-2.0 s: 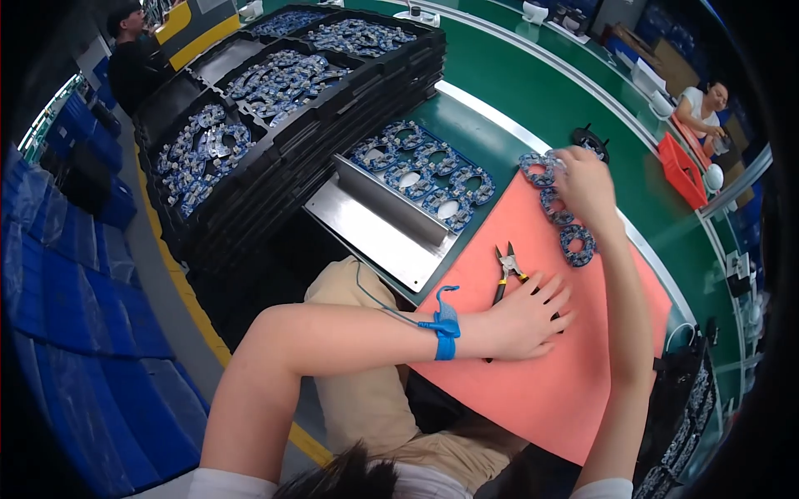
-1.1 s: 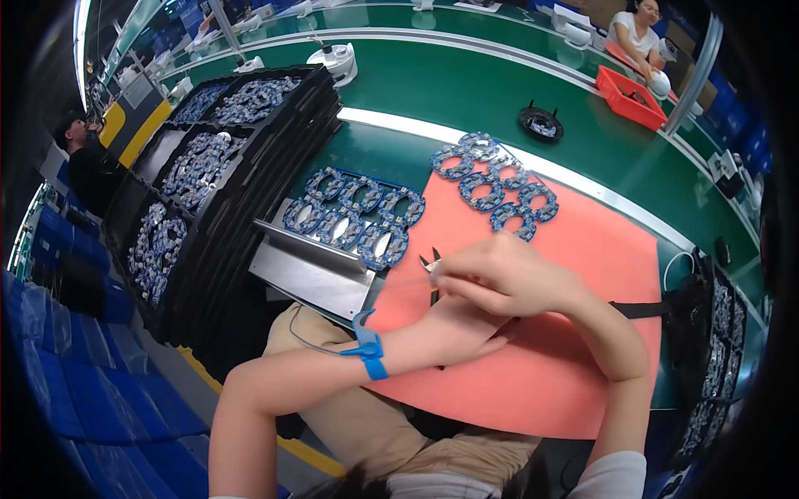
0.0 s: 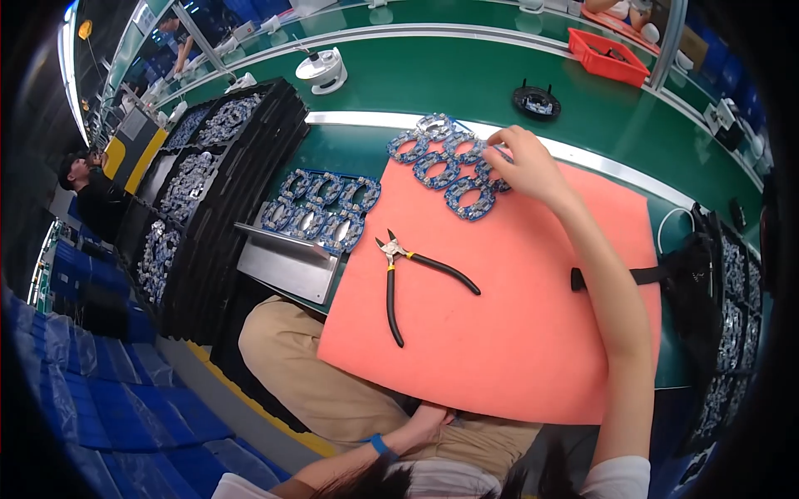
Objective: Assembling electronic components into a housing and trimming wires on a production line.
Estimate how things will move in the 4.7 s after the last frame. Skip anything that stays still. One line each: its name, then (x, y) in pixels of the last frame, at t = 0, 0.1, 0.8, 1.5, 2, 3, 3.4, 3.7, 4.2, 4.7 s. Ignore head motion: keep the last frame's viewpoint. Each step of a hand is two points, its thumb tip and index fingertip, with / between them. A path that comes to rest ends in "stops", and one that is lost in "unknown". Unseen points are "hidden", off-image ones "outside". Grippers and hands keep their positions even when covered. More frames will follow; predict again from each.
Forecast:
blue ring circuit board panel: (449, 166) (446, 165) (337, 150) (300, 114) (261, 169) (265, 188) (263, 189) (292, 193) (247, 188) (244, 188)
left hand: (450, 393)/(457, 404) (452, 384)/(463, 388) (382, 354)/(383, 311) (267, 161)/(277, 155) (235, 161)/(219, 173) (247, 182)/(214, 177) (250, 180)/(214, 174) (258, 181)/(217, 171) (248, 180)/(222, 172) (257, 181)/(226, 170)
right hand: (486, 156)/(492, 148) (487, 163)/(501, 148) (414, 190)/(417, 156) (302, 211)/(319, 186) (301, 215)/(306, 186) (293, 192)/(299, 145) (267, 150)/(284, 144) (312, 151)/(325, 152) (251, 176)/(253, 170) (253, 186)/(251, 182)

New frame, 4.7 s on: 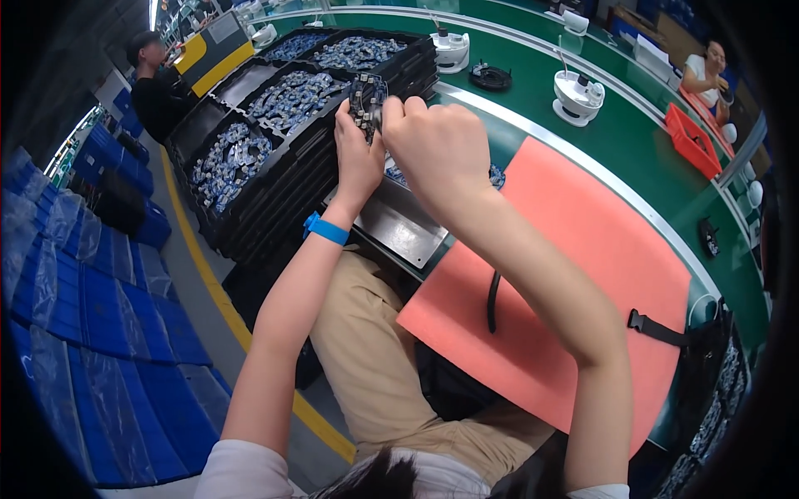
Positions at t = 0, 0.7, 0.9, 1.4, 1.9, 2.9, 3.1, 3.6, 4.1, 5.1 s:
blue ring circuit board panel: (390, 125) (456, 116) (473, 109) (553, 164) (555, 173) stops
blue two-ring circuit board strip: hidden (379, 106) (395, 115) (480, 106) (474, 126) stops
blue two-ring circuit board strip: hidden hidden (497, 180) (598, 199) (589, 214) (584, 211) (589, 214) (596, 208) stops
black and yellow wire cutters: (494, 282) (494, 282) (494, 282) (494, 282) (494, 282) (494, 282) (494, 282) (494, 282) (494, 282) (502, 265)
white camera housing: (578, 96) (578, 96) (578, 96) (578, 96) (578, 96) (578, 96) (578, 96) (578, 96) (682, 170) (629, 269)
left hand: (384, 124)/(351, 100) (394, 126)/(360, 104) (400, 136)/(370, 113) (486, 130)/(459, 105) (463, 158)/(459, 147) (443, 423)/(457, 446) (476, 443)/(483, 458) (489, 444)/(509, 437) (501, 326)/(513, 318) (477, 317)/(449, 319)
right hand: (409, 126)/(411, 121) (461, 107)/(471, 113) (494, 96)/(499, 103) (570, 145)/(573, 148) (571, 165)/(574, 163) (567, 166)/(569, 167) (568, 163)/(570, 165) (609, 146)/(615, 142) (667, 195)/(671, 185) (608, 332)/(606, 322)

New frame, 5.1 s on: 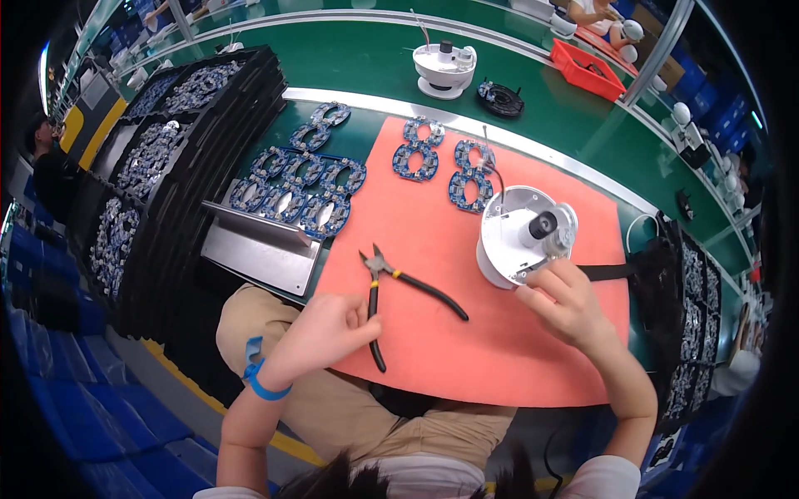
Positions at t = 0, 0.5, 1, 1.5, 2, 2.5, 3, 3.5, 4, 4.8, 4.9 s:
black and yellow wire cutters: (380, 268) (432, 321) (635, 216) (523, 163) (528, 200) (524, 200) (542, 159) (563, 117) (521, 90) (580, 136) (580, 134)
white camera housing: (524, 237) (531, 242) (531, 242) (531, 242) (545, 238) (558, 238) (550, 236) (533, 137) (483, 73) (505, 90) (505, 90)
white camera housing: (444, 69) (444, 69) (444, 69) (444, 69) (444, 69) (444, 69) (444, 69) (444, 69) (444, 69) (584, 119) (590, 121)
left hand: (379, 325)/(352, 335) (430, 386)/(422, 389) (472, 338)/(483, 320) (481, 221)/(489, 209) (481, 200)/(487, 190) (480, 201)/(487, 193) (451, 238)/(455, 232) (456, 265)/(461, 260) (466, 278)/(476, 250) (447, 370)/(498, 344) (446, 366)/(497, 345)
right hand: (530, 297)/(523, 290) (448, 406)/(480, 314) (580, 277)/(592, 201) (585, 180)/(569, 145) (586, 203)/(570, 179) (581, 205)/(569, 186) (539, 207)/(544, 193) (548, 141)/(544, 142) (501, 88)/(499, 95) (587, 139)/(585, 126) (592, 142)/(588, 130)

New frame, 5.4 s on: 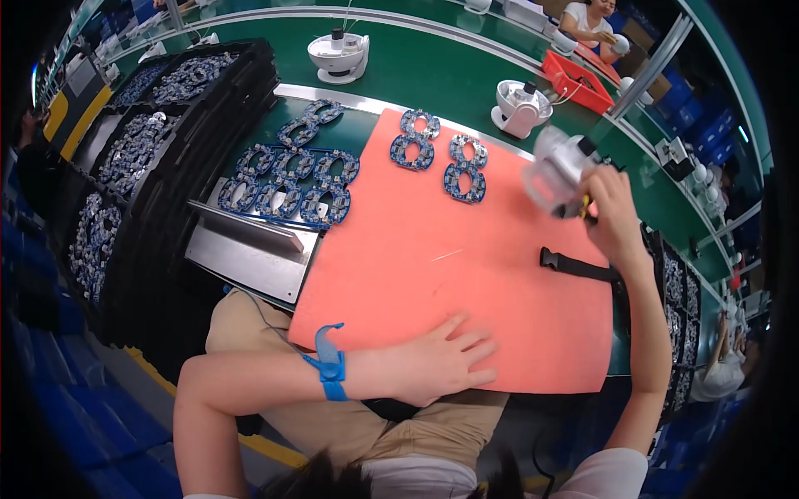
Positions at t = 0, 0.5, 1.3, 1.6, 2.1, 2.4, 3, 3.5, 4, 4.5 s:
black and yellow wire cutters: (584, 203) (531, 296) (493, 220) (483, 219) (479, 223) (482, 226) (480, 226) (479, 227) (524, 149) (525, 244)
white camera housing: (562, 172) (488, 256) (487, 258) (486, 259) (483, 262) (482, 263) (478, 264) (475, 265) (491, 258) (501, 256)
left hand: (438, 384)/(482, 368) (438, 341)/(425, 319) (439, 236)/(422, 237) unknown
right hand: (584, 209)/(585, 196) (541, 290)/(546, 266) (537, 210)/(520, 193) (525, 210)/(501, 191) (517, 212)/(506, 199) (519, 211)/(506, 200) (520, 209)/(503, 195) (519, 212)/(507, 200) (529, 183)/(548, 171) (507, 273)/(505, 260)

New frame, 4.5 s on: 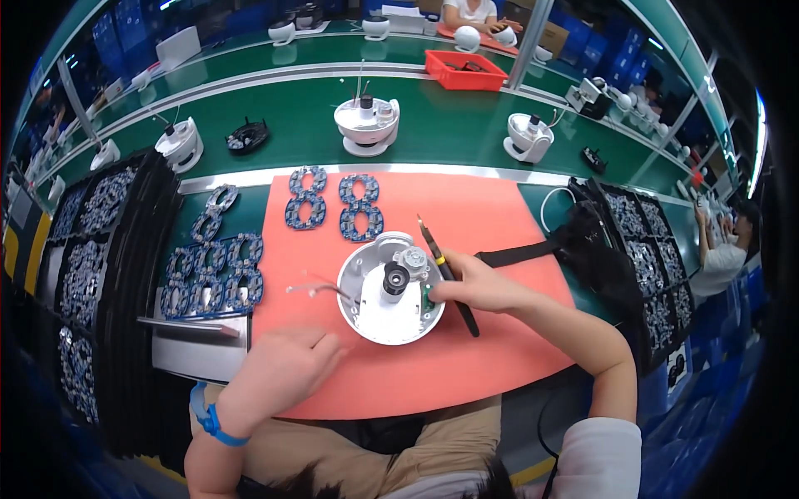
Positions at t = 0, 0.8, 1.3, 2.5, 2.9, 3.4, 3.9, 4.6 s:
black and yellow wire cutters: (437, 254) (493, 146) (420, 108) hidden hidden hidden hidden (387, 243)
white camera housing: (391, 288) (470, 127) (479, 126) stops
left hand: (336, 359)/(316, 358) (325, 331)/(310, 330) (331, 332)/(314, 331) (335, 336)/(317, 335) stops
right hand: (427, 290)/(425, 276) (481, 132)/(477, 139) (427, 126)/(439, 103) (449, 101)/(449, 94) (463, 101)/(463, 95) (480, 106)/(479, 101) (495, 111)/(493, 102) (390, 161)/(389, 159)

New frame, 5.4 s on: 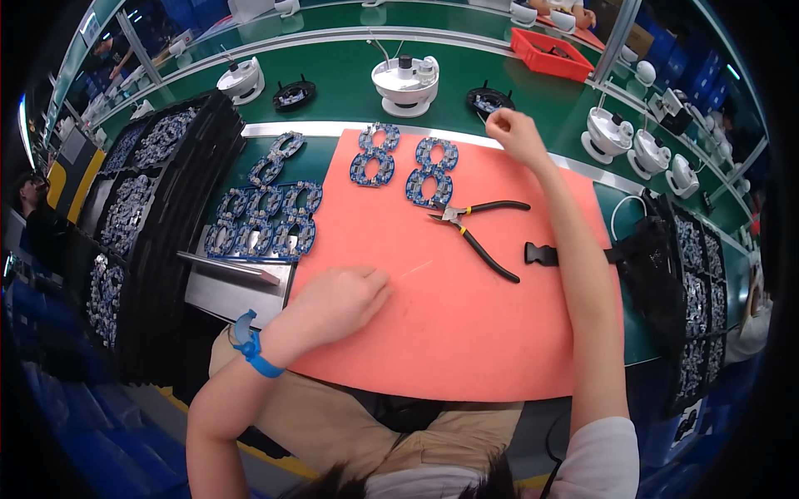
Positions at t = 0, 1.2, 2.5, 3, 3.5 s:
white camera housing: (406, 85) (406, 85) (406, 85) (503, 102) (403, 153)
left hand: (383, 292)/(371, 289) (397, 279)/(396, 268) (413, 359)/(416, 355) (419, 395)/(435, 373) (450, 438)/(462, 430)
right hand: (487, 127)/(489, 129) (436, 273)/(433, 266) (455, 175)/(459, 171) (510, 125)/(517, 109) (444, 165)/(458, 139)

